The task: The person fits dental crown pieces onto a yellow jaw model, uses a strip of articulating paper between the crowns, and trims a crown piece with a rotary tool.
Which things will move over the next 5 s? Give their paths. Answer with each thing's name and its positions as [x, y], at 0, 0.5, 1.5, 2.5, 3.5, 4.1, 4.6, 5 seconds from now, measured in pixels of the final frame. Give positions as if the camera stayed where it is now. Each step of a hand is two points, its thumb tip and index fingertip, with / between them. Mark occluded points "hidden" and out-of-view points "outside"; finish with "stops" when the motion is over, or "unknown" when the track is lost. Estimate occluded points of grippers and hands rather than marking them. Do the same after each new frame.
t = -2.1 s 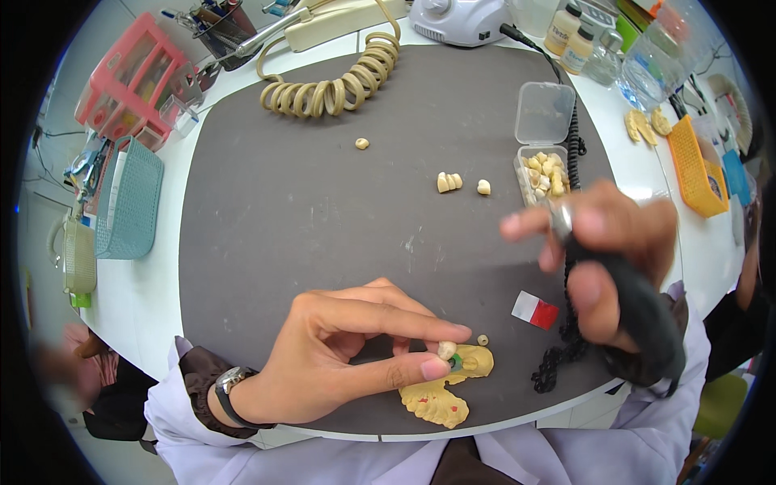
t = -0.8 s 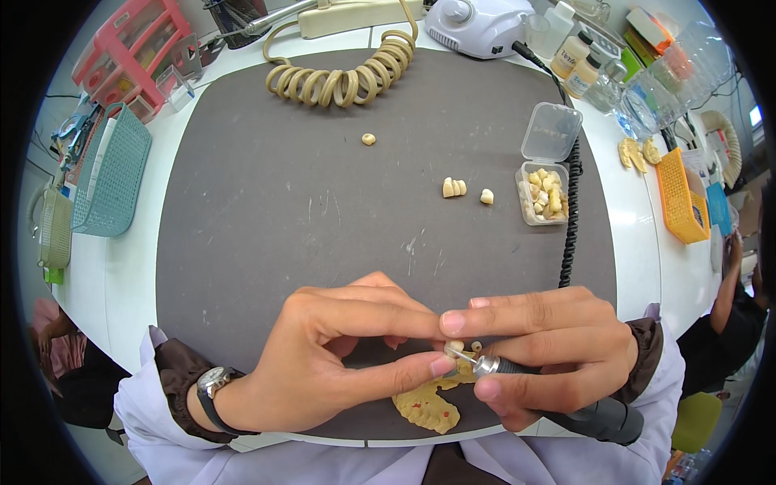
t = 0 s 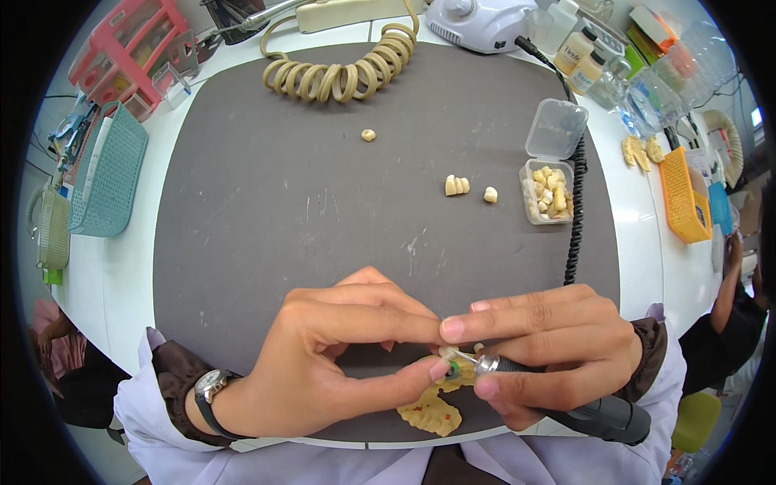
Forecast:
black rotary tool handpiece: [570, 398] [567, 402] [566, 403] [566, 401] [563, 403] [568, 388] [566, 393] [560, 411]
single ivory dental crown: [447, 353] [444, 359] [443, 364] [445, 365] [442, 364] [442, 371] stops
left hand: [433, 380]/[449, 343] [431, 381]/[445, 349] [434, 385]/[444, 354] [431, 388]/[442, 354] [431, 390]/[440, 356] [431, 393]/[432, 363] [430, 394]/[419, 363] [429, 399]/[414, 361]
right hand: [486, 382]/[494, 382] [482, 419]/[485, 389] [480, 418]/[487, 391] [483, 423]/[484, 393] [485, 428]/[486, 398] [494, 403]/[499, 378] [494, 405]/[494, 383] [477, 434]/[483, 401]

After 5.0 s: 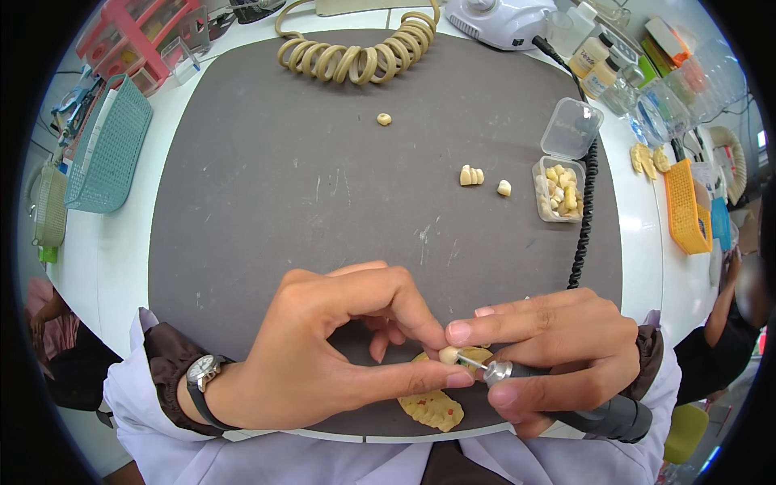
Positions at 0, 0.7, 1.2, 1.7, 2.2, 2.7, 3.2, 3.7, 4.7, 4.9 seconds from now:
black rotary tool handpiece: [572, 400] [564, 408] [564, 408] [564, 408] [564, 407] [563, 406] [564, 406] [565, 408] [594, 383] [592, 385]
left hand: [440, 386]/[428, 345] [442, 391]/[423, 352] [442, 390]/[421, 353] [438, 394]/[420, 356] [440, 394]/[418, 357] [440, 392]/[417, 355] [438, 393]/[416, 356] [436, 393]/[418, 357] [443, 377]/[462, 336] [438, 376]/[463, 336]
right hand: [488, 422]/[498, 388] [479, 427]/[491, 393] [475, 426]/[488, 395] [473, 423]/[488, 401] [475, 421]/[490, 400] [475, 406]/[497, 399] [476, 415]/[486, 402] [479, 422]/[487, 405] [499, 403]/[501, 407] [496, 406]/[497, 405]

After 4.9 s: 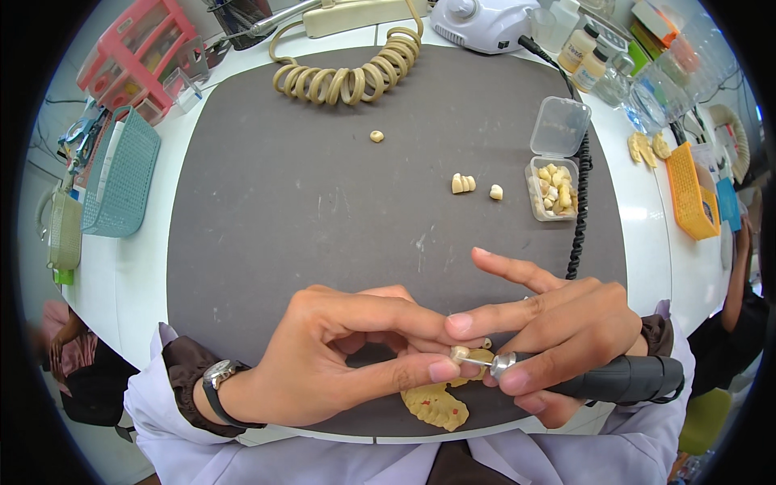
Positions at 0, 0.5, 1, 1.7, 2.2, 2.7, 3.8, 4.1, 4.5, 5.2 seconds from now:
black rotary tool handpiece: [594, 377] [589, 387] stops
right hand: [499, 402]/[495, 400] [498, 403]/[499, 391] [497, 422]/[494, 387] [498, 420]/[495, 385] [495, 415]/[499, 384] [500, 412]/[502, 388] [502, 415]/[503, 388] [501, 415]/[508, 388] [497, 408]/[505, 385] [501, 394]/[497, 385]

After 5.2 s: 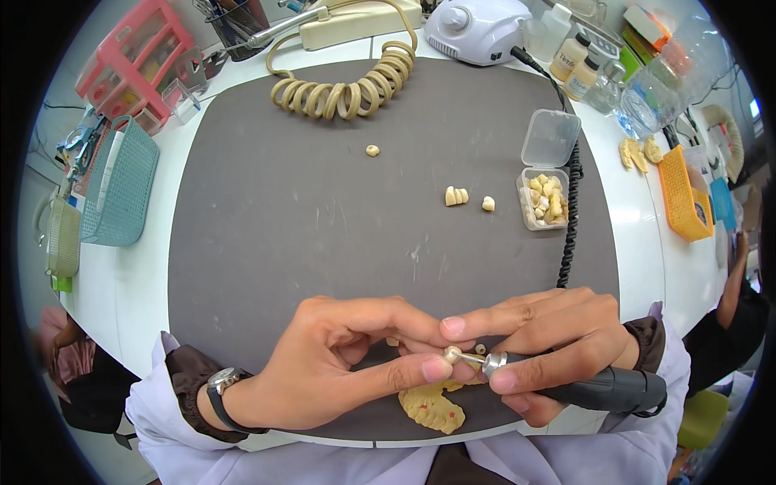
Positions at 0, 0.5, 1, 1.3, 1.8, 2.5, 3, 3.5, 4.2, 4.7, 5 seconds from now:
black rotary tool handpiece: [580, 386] [579, 385] [582, 386] [582, 387] [584, 387] [581, 384] [556, 325] [541, 326] [509, 336] [507, 352] [507, 352]
single ivory dental crown: [451, 354] [450, 354] [451, 356] [451, 358] [451, 360] [449, 359] [438, 361] [428, 359] [433, 364] [428, 346] [434, 340]
red and white articulating paper: hidden hidden hidden hidden hidden hidden hidden [513, 322] [519, 318] [523, 315] [521, 309]
left hand: [438, 374]/[459, 347] [440, 375]/[450, 348] [443, 378]/[449, 353] [445, 380]/[450, 354] [442, 381]/[452, 354] [443, 381]/[451, 356] [435, 382]/[434, 348] [432, 385]/[417, 347] [439, 391]/[423, 355] [438, 373]/[420, 335] [439, 368]/[424, 334]
right hand: [496, 397]/[493, 389] [488, 403]/[491, 386] [489, 408]/[493, 386] [490, 411]/[490, 390] [487, 408]/[490, 387] [492, 412]/[492, 385] [505, 294]/[500, 288] [509, 280]/[499, 272] [500, 292]/[471, 282] [530, 318]/[542, 298] [530, 310]/[534, 292]

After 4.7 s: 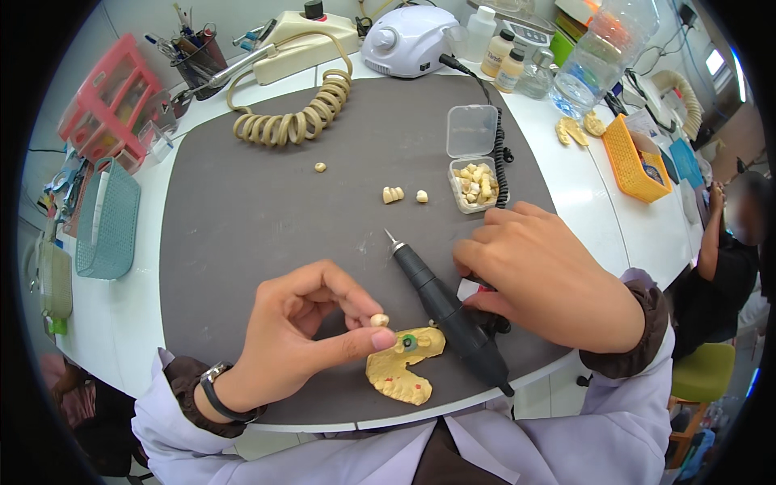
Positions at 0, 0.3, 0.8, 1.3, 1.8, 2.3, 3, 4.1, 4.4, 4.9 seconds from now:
single ivory dental crown: [380, 320] [385, 316] [400, 319] [410, 387] [409, 389] [408, 391] [458, 381] [480, 330] [496, 270] [438, 342]
yellow jaw model: [396, 363] [396, 363] [396, 363] [396, 363] [396, 363] [396, 363] [396, 363] [369, 351] [400, 374] [400, 375]
red and white articulating paper: [473, 291] [472, 288] [596, 180] [586, 217] [578, 242] stops
left hand: [392, 343]/[371, 312] [394, 340]/[376, 311] [405, 344]/[393, 320] [399, 392]/[412, 377] [404, 383]/[400, 385] [413, 392]/[393, 378] [380, 375]/[391, 364] [396, 387]/[363, 320] [418, 411]/[402, 341] [418, 413]/[401, 342]
right hand: [481, 294]/[488, 273] [481, 287]/[482, 270] [601, 186]/[610, 181] [576, 284]/[584, 264] [425, 405]/[420, 380] [469, 375]/[443, 378] [449, 392]/[452, 372] [473, 339]/[486, 330] [495, 284]/[507, 273] [448, 355]/[446, 342]

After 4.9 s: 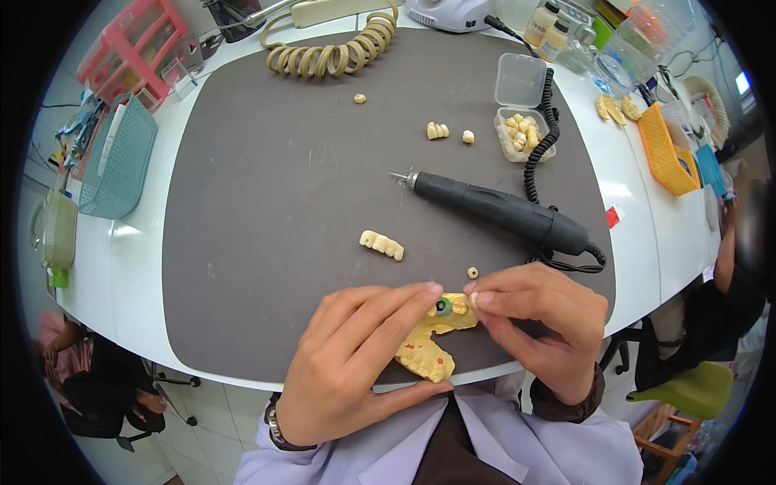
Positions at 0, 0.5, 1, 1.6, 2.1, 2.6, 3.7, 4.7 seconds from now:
single ivory dental crown: [475, 298] [488, 287] [488, 288] [488, 289] hidden hidden [441, 310] [441, 366]
yellow jaw model: [427, 336] [429, 334] [428, 336] [428, 336] [425, 343] [422, 345] [426, 340] [438, 349]
left hand: [440, 383]/[434, 294] [441, 386]/[432, 297] [441, 388]/[431, 298] [442, 388]/[432, 297] [445, 384]/[428, 291] [446, 387]/[433, 292] [445, 387]/[429, 301] [440, 366]/[425, 312]
right hand: [483, 315]/[486, 297] [515, 308]/[508, 284] [512, 318]/[495, 286] [503, 307]/[497, 276] [461, 321]/[458, 304] [457, 326]/[452, 302] [451, 331]/[455, 291] [460, 353]/[453, 324]

